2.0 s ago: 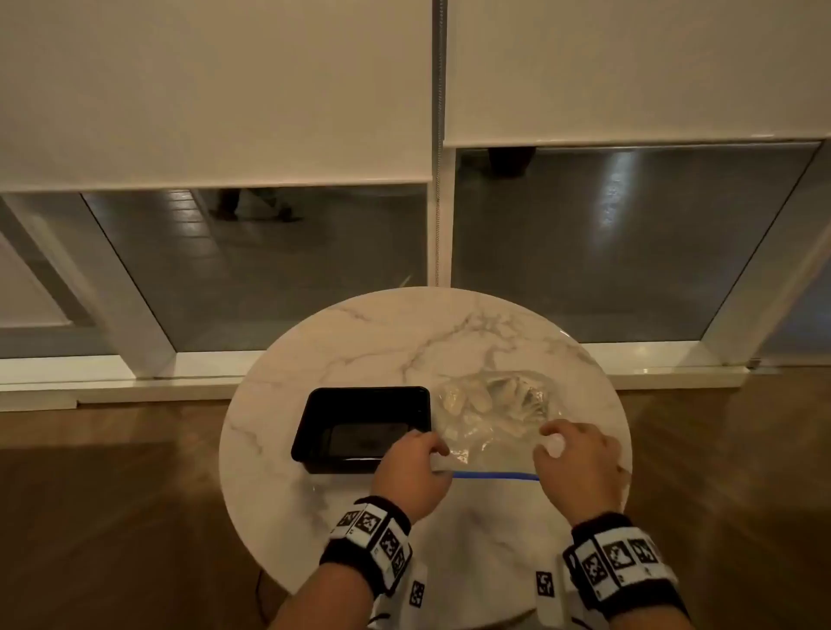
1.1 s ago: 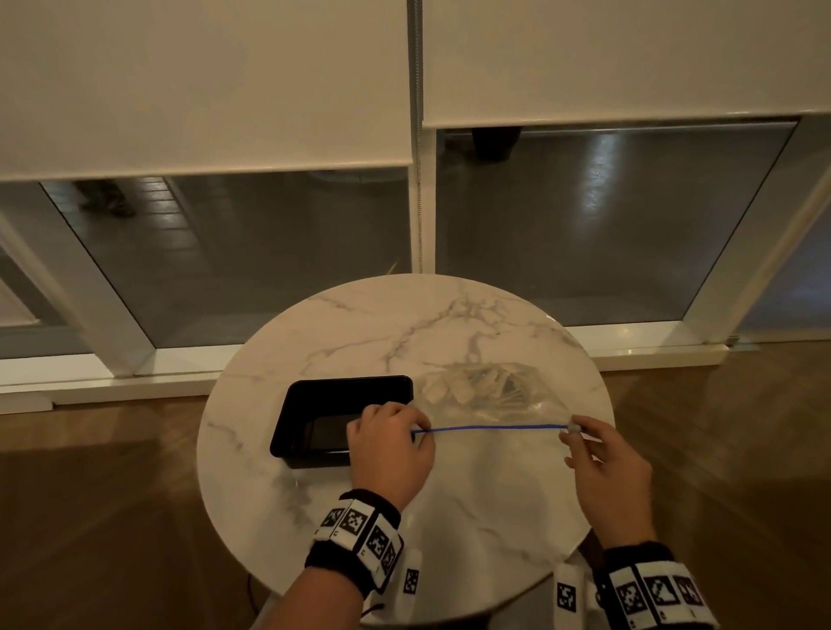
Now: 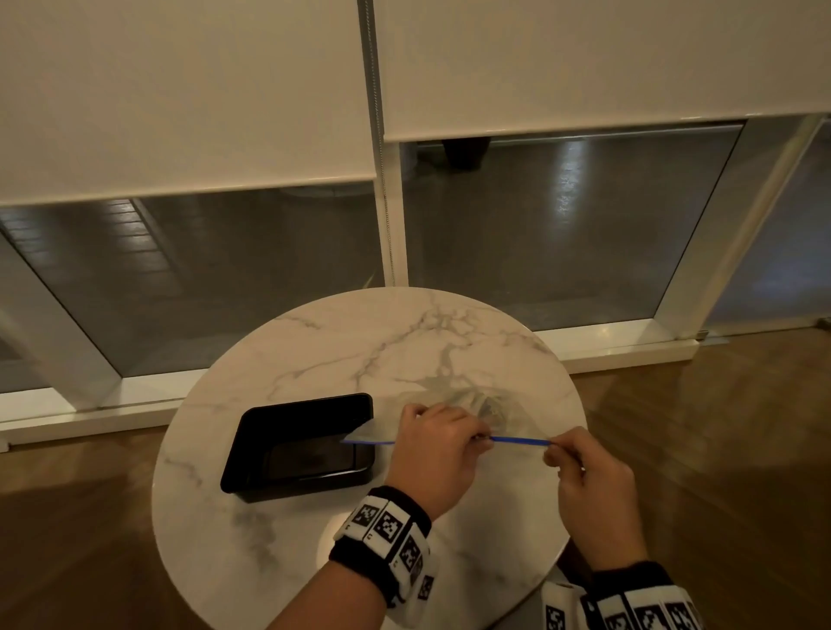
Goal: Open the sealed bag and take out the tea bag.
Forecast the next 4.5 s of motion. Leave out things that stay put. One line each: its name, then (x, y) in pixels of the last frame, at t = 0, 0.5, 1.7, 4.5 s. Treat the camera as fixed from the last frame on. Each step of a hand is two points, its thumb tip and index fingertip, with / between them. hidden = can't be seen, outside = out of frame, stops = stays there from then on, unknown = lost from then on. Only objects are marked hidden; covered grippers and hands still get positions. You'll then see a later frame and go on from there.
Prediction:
clear zip bag with blue seal: (470, 413) (494, 418) (491, 436) (474, 400)
black plastic tray: (300, 446) (300, 446) (300, 446) (313, 467)
left hand: (490, 440)/(486, 442) (408, 424)/(407, 424) (456, 465)/(455, 459) (400, 477)/(395, 469)
right hand: (557, 455)/(551, 463) (610, 435)/(602, 438) (499, 472)/(485, 462) (495, 411)/(502, 414)

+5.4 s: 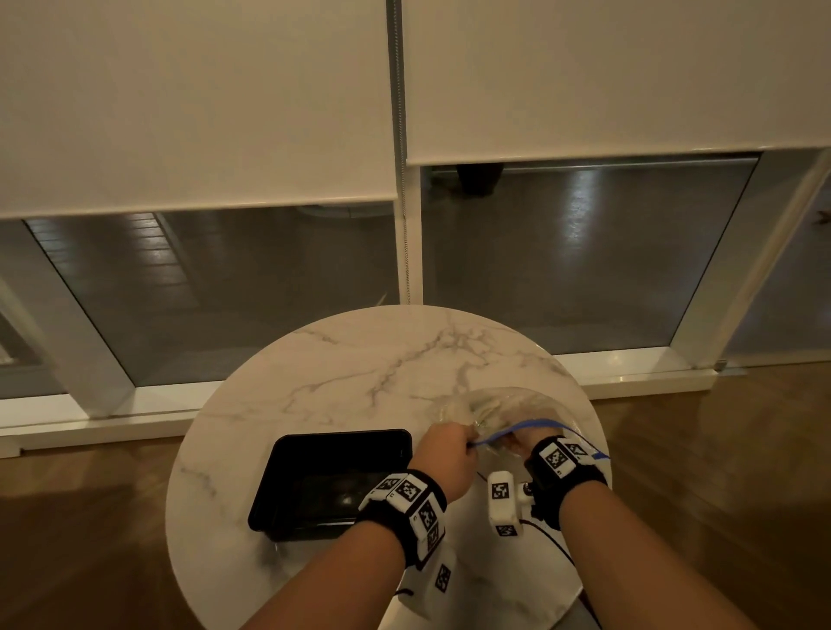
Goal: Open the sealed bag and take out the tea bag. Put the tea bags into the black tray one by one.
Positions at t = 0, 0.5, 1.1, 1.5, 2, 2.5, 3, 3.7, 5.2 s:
bunch of white tea bags: hidden hidden (523, 448) (493, 438) (453, 453) (434, 499) (442, 522) (435, 542) (412, 550)
white tea bag: hidden hidden hidden hidden hidden (382, 483) (391, 479) (379, 462) (352, 466)
left hand: (466, 445)/(477, 452) (476, 437)/(473, 419) (466, 450)/(466, 432) (456, 451)/(451, 424) (425, 474)/(436, 421) (378, 461)/(380, 460) (399, 486)/(371, 478) (378, 458)/(367, 439) (337, 455)/(345, 452)
right hand: (507, 406)/(513, 404) (514, 438)/(520, 437) (535, 452)/(537, 445) (513, 443)/(512, 440) (467, 456)/(469, 444) (446, 500)/(453, 497) (455, 519)/(462, 515) (457, 521)/(471, 493) (374, 476)/(372, 469)

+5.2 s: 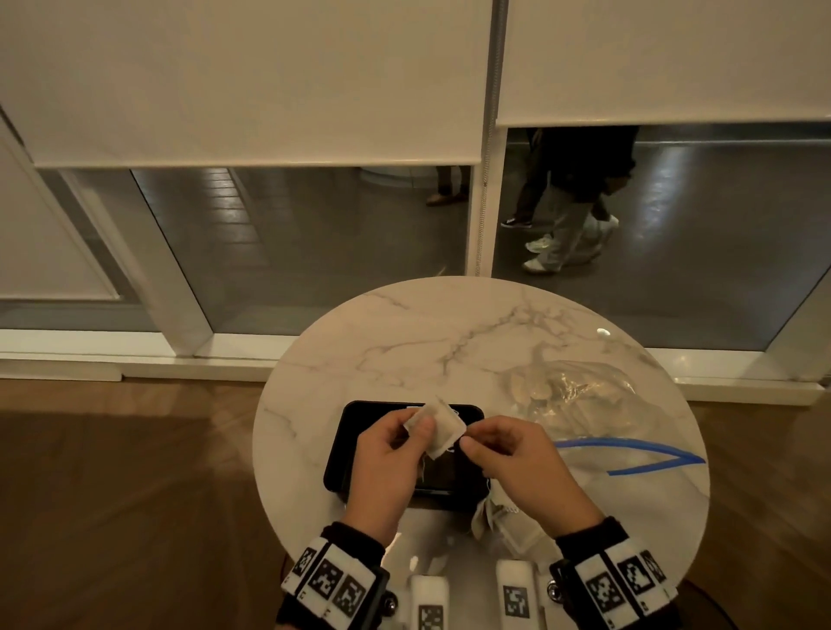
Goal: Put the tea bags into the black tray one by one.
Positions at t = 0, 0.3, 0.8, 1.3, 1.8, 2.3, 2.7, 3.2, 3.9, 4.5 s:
white tea bag: (441, 427) (435, 423) (416, 406) (370, 423) (366, 430) (366, 427) (359, 424) stops
white tea bag: (418, 421) (411, 418) (368, 411) hidden hidden hidden hidden (392, 389) (410, 417) (381, 435)
left hand: (428, 415)/(435, 413) (422, 414)/(427, 408) (365, 410)/(362, 401) (336, 457)/(334, 430) (337, 460)/(345, 434) (336, 459)/(341, 432) (327, 429)/(318, 412) (388, 406)/(368, 378) (396, 410)/(396, 403) (335, 461)/(333, 451)
right hand: (463, 441)/(460, 433) (449, 427)/(446, 426) (437, 407)/(434, 406) (392, 416)/(379, 418) (383, 410)/(380, 414) (381, 412)/(384, 409) (384, 394)/(386, 396) (402, 388)/(394, 398) (425, 413)/(431, 419) (394, 421)/(395, 424)

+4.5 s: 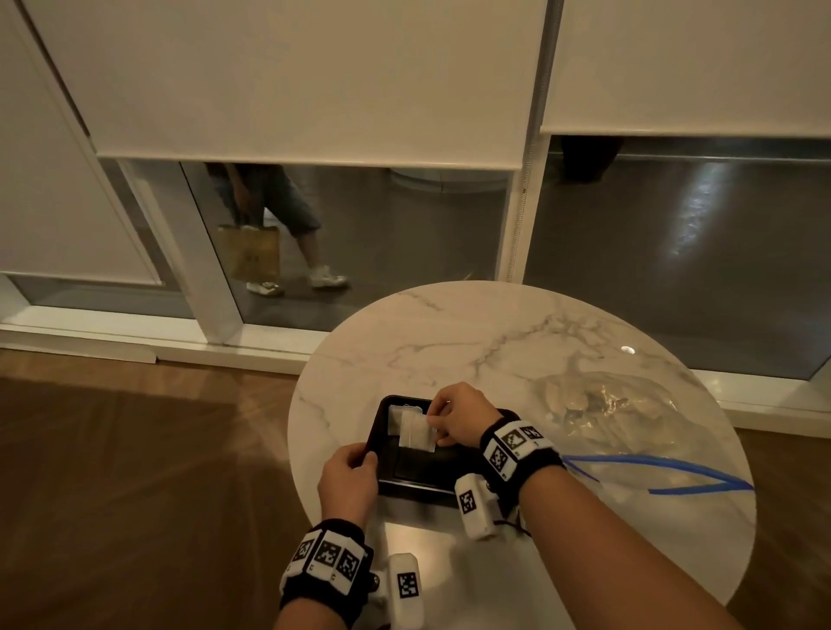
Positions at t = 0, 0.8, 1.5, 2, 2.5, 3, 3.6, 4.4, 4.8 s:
white tea bag: (417, 431) (401, 425) stops
white tea bag: hidden hidden hidden hidden hidden hidden hidden (540, 455) (518, 447)
left hand: (370, 453)/(367, 443) (368, 455)/(369, 442) (368, 456)/(367, 443) (367, 443)/(357, 434) (477, 440)/(478, 445) (538, 489)/(531, 488) (528, 478)/(526, 479) (524, 447)/(532, 445) (508, 436)/(508, 423)
right hand: (430, 418)/(431, 421) (415, 421)/(411, 421) (423, 418)/(418, 414) (430, 406)/(432, 405) (541, 429)/(542, 441) (597, 513)/(606, 508) (600, 510)/(608, 511) (559, 451)/(558, 454) (531, 440)/(528, 440)

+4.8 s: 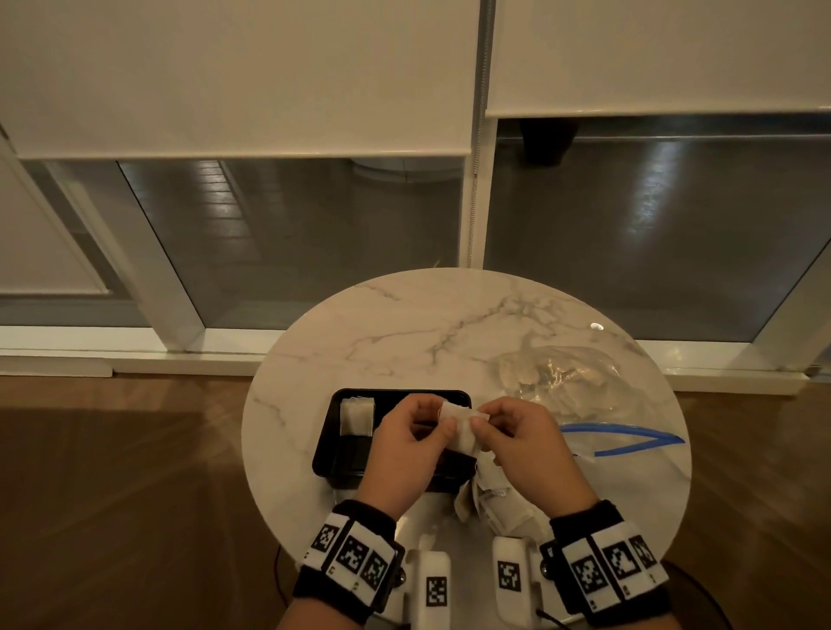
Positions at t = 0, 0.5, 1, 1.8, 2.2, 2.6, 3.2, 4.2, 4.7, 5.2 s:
white tea bag: (461, 427) (377, 433) (353, 428) (356, 430) (358, 428) hidden hidden (355, 424) stops
left hand: (450, 417)/(450, 404) (377, 416)/(383, 416) (351, 422)/(353, 419) (348, 420)/(353, 419) (348, 410)/(355, 412) (387, 429)/(372, 427) (397, 441)/(383, 438) (471, 473)/(458, 476) (454, 465)/(460, 463) (472, 432)/(474, 450)
right hand: (473, 419)/(470, 419) (430, 446)/(432, 434) (425, 475)/(419, 468) (429, 477)/(422, 467) (427, 477)/(420, 467) (428, 477)/(420, 468) (426, 477)/(421, 466) (514, 507)/(524, 495) (515, 496)/(520, 491) (505, 452)/(515, 433)

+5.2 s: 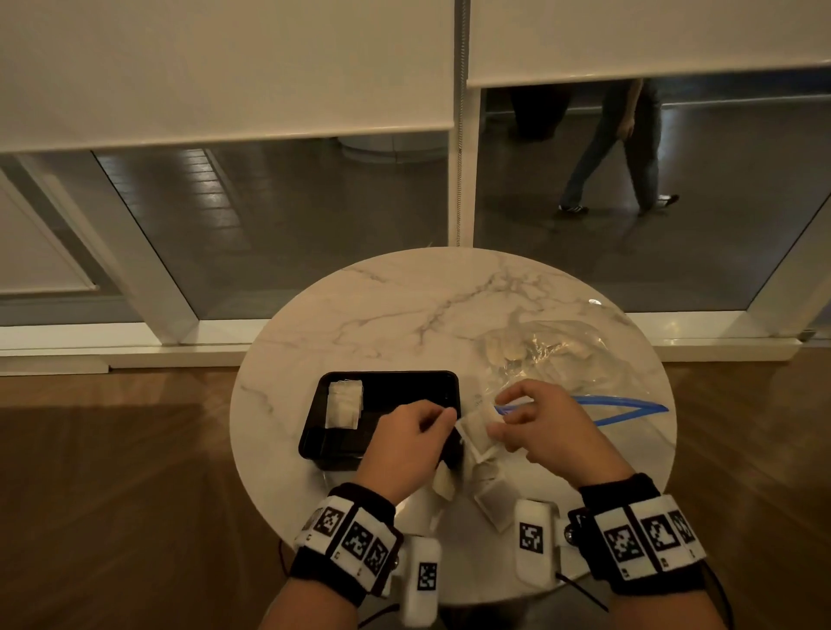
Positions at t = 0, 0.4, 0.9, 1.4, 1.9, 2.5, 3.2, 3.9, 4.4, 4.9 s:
white tea bag: (479, 430) (467, 416) (460, 422) (380, 401) (360, 420) (350, 409) (334, 424) (336, 420) stops
left hand: (453, 408)/(456, 427) (450, 410)/(455, 414) (445, 418)/(451, 420) (364, 395)/(369, 400) (351, 396)/(366, 395) (305, 415)/(299, 399) (302, 430)/(305, 415) (301, 428)/(302, 412) (320, 411)/(321, 399) (436, 419)/(437, 407)
right hand: (486, 426)/(496, 407) (475, 392)/(471, 391) (481, 390)/(475, 394) (489, 413)/(486, 417) (400, 410)/(399, 384) (364, 401)/(361, 401) (350, 428)/(351, 418) (359, 408)/(361, 409) (423, 380)/(422, 382) (508, 420)/(508, 437)

